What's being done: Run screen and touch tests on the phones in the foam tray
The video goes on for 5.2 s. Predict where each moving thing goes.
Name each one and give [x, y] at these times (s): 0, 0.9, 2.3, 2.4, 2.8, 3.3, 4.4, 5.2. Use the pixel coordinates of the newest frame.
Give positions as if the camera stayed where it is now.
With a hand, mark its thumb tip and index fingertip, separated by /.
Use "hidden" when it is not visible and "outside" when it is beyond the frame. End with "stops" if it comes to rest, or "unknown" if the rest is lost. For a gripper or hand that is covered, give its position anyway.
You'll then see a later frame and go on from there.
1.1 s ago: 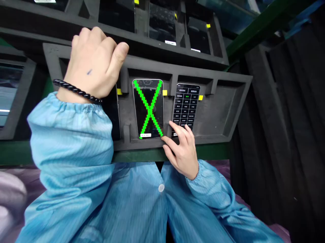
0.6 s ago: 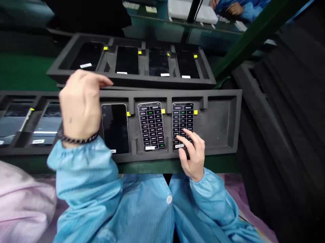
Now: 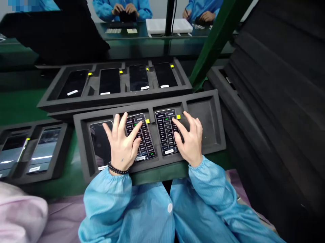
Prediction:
dark grey foam tray: [151, 135] [150, 136] [142, 120] stops
right hand: [176, 132]/[173, 120] [210, 140]/[211, 128] [162, 152]/[154, 146] [162, 151]/[155, 145] [163, 151]/[155, 145] [162, 152]/[154, 143] [163, 149]/[156, 142] [176, 120]/[171, 112]

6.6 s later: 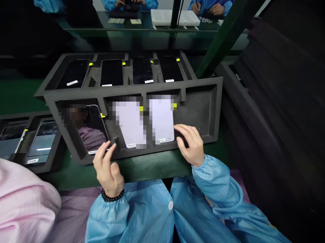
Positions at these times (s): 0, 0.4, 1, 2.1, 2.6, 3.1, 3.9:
smartphone with yellow tab: [162, 121] [162, 121] [162, 120] [168, 180] [171, 204] [166, 194] [173, 183]
right hand: [178, 137]/[173, 128] [179, 112]/[175, 100] [160, 100]/[162, 99] [170, 172]/[177, 178] unknown

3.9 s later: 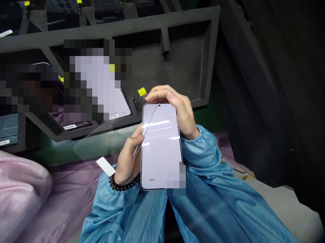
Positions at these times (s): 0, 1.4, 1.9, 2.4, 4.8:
smartphone with yellow tab: [161, 146] [155, 136] [148, 139] [147, 133] [150, 85]
smartphone with yellow tab: [101, 86] [101, 86] [101, 86] [101, 86] [156, 153]
left hand: [146, 133]/[157, 118] [141, 126]/[148, 117] [135, 135]/[139, 119] [129, 121]/[136, 109] [141, 139]/[142, 125]
right hand: [165, 90]/[144, 103] [173, 75]/[148, 101] unknown

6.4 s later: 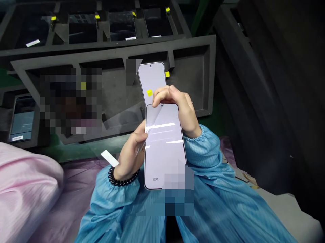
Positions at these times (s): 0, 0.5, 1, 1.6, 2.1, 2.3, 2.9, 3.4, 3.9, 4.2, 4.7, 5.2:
smartphone with yellow tab: [165, 146] [165, 145] [166, 145] [135, 128] [115, 97] [117, 95] stops
left hand: [150, 132]/[160, 118] [148, 130]/[159, 118] [148, 131]/[159, 118] [122, 121]/[127, 112] [101, 96]/[94, 85] [84, 127]/[74, 105] [124, 141]/[114, 122] [122, 142]/[111, 121] [121, 142]/[112, 122] [123, 139]/[117, 121] stops
right hand: [174, 77]/[154, 108] [162, 76]/[153, 106] [162, 77]/[153, 106] [197, 77]/[183, 85] [185, 105]/[178, 103] [174, 118]/[165, 111] [160, 126]/[154, 113] [160, 125]/[156, 111] [161, 124]/[157, 108] [161, 123]/[154, 114] stops

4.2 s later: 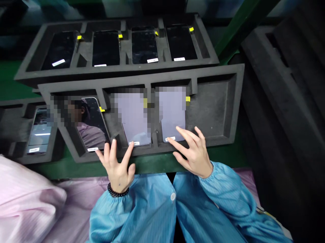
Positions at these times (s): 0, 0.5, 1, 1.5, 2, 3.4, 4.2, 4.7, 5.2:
smartphone with yellow tab: [90, 124] [90, 124] [90, 124] [90, 124] [90, 124] [90, 124] [90, 124] [87, 134] hidden
left hand: [134, 165]/[130, 145] [134, 165]/[130, 145] [135, 165]/[130, 145] [134, 165]/[129, 146] [134, 165]/[126, 146] [123, 145]/[102, 121] [109, 124]/[57, 117] [75, 122]/[71, 107] unknown
right hand: [175, 150]/[169, 139] [175, 149]/[169, 139] [175, 150]/[170, 139] [175, 150]/[170, 137] [175, 150]/[177, 132] [190, 129]/[191, 113] [196, 127]/[200, 111] stops

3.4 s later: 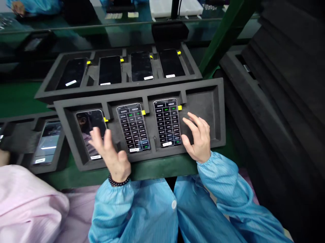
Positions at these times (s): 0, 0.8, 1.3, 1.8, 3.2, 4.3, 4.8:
smartphone with yellow tab: [94, 133] [94, 133] [91, 142] hidden [135, 152] [155, 170] [152, 168]
left hand: [123, 149]/[105, 129] [110, 132]/[65, 128] [81, 131]/[79, 118] unknown
right hand: [183, 134]/[182, 119] [188, 131]/[190, 116] [188, 131]/[190, 116] [189, 131]/[190, 116] [162, 184]/[148, 169] [180, 192]/[170, 156] [194, 211]/[170, 187]

